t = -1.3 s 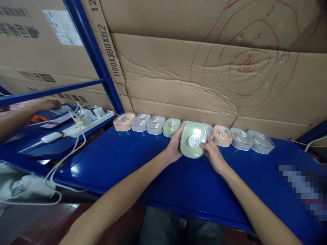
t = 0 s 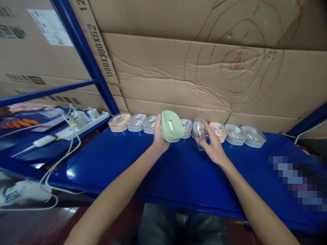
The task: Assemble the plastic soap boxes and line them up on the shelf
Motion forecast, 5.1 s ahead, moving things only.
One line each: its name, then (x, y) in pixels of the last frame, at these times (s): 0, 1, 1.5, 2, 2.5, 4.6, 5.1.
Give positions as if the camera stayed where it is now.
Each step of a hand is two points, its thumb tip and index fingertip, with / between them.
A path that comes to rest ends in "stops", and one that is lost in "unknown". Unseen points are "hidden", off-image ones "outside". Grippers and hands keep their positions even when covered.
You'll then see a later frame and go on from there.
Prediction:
green slotted soap box tray: (172, 127) (189, 135) (199, 130) (192, 136) (196, 130) (171, 130) (176, 133)
clear lid of green soap box: (200, 135) (196, 144) (194, 149) (194, 149) (194, 149) (187, 149) (199, 135)
cream base of green soap box: (171, 126) (182, 129) (181, 132) (166, 127) (173, 132) (170, 130) (175, 133)
left hand: (160, 113)/(172, 116) (187, 127)/(188, 123) (175, 116)/(186, 123) (154, 115)/(169, 116) (163, 118)/(178, 120) (170, 117)/(170, 120) (168, 117)/(177, 122)
right hand: (196, 138)/(200, 121) (186, 144)/(193, 127) (206, 131)/(200, 128) (193, 144)/(197, 127) (199, 136)/(203, 125) (187, 156)/(188, 142) (193, 139)/(201, 126)

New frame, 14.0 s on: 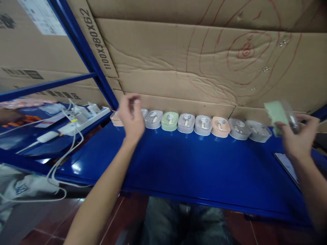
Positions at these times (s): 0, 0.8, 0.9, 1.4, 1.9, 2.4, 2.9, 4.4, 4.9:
green slotted soap box tray: (277, 117) (197, 149) (196, 149) (197, 148) (192, 146) (193, 147) (196, 145) (187, 163) (193, 144)
clear lid of green soap box: (288, 116) (198, 146) (198, 145) (206, 139) (224, 146) (227, 147) stops
cream base of green soap box: hidden hidden hidden (197, 149) (192, 147) (193, 148) (193, 153) (179, 141) (183, 147)
left hand: (143, 100)/(144, 93) (191, 163)/(195, 140) (192, 163)/(196, 136) (194, 163)/(194, 129) (188, 161)/(189, 136) (188, 163)/(192, 136) (189, 161)/(191, 132) (171, 152)/(176, 135) (181, 157)/(187, 135)
right hand: (272, 121)/(292, 113) (201, 160)/(195, 139) (200, 160)/(195, 139) (204, 146)/(203, 131) (226, 157)/(222, 142) (199, 159)/(198, 135) (198, 153)/(195, 137) (194, 179)/(186, 151) (196, 156)/(196, 137)

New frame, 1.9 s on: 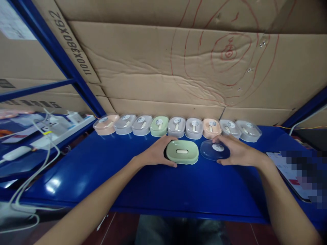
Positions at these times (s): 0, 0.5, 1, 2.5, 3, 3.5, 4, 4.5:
green slotted soap box tray: (182, 152) (183, 153) (185, 151) (177, 172) (183, 150) (183, 148) (181, 145) (181, 146)
cream base of green soap box: (182, 152) (183, 154) (184, 159) (168, 147) (172, 154) (178, 154) (181, 145) (181, 146)
left hand: (178, 169)/(179, 141) (179, 171)/(182, 141) (179, 169)/(181, 137) (161, 160)/(166, 141) (170, 166)/(177, 140) (175, 160)/(180, 138) (174, 145)/(176, 134) (176, 145)/(178, 138)
right hand: (218, 160)/(213, 145) (190, 166)/(188, 139) (188, 159)/(185, 142) (185, 188)/(175, 158) (186, 163)/(185, 142) (184, 160)/(183, 143) (189, 147)/(193, 132) (189, 148)/(191, 142)

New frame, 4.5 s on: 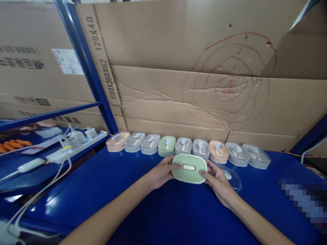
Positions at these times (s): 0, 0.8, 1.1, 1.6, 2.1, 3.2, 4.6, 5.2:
green slotted soap box tray: (189, 169) (183, 164) (184, 166) (191, 177) (192, 180) (196, 177) (282, 161) (284, 161)
clear lid of green soap box: (228, 178) (216, 173) (215, 176) (192, 174) (193, 178) (196, 177) (281, 157) (284, 158)
cream base of green soap box: (189, 168) (183, 164) (184, 166) hidden hidden hidden hidden hidden
left hand: (185, 168)/(186, 160) (180, 159)/(181, 157) (176, 153)/(182, 156) (184, 156)/(193, 163) (192, 164)/(195, 166) (188, 171)/(190, 159) (184, 163)/(186, 163) (185, 164)/(187, 165)
right hand: (198, 171)/(199, 165) (210, 180)/(208, 165) (213, 184)/(205, 164) (189, 189)/(186, 163) (189, 189)/(186, 163) (199, 175)/(198, 170) (290, 153)/(295, 159) (249, 164)/(251, 153)

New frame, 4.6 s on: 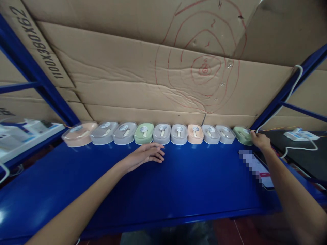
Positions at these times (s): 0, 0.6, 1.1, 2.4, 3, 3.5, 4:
gray slotted soap box tray: (225, 135) (225, 135) (226, 137) (164, 161) (154, 159) (155, 157) (167, 161)
clear lid of gray soap box: (225, 132) (225, 132) (226, 134) (166, 157) (186, 154) (181, 156) (187, 154)
cream base of gray soap box: hidden hidden hidden (169, 165) (156, 158) (158, 157) (169, 161)
left hand: (161, 148)/(165, 149) (162, 149)/(165, 150) (162, 149)/(165, 150) (166, 178)/(167, 142) (150, 175)/(156, 151) (153, 172)/(159, 149) (166, 179)/(170, 145)
right hand: (250, 129)/(252, 134) (220, 142)/(222, 132) (221, 140)/(228, 132) (175, 162)/(173, 146) (190, 161)/(185, 145) (178, 166)/(176, 145) (172, 176)/(172, 144)

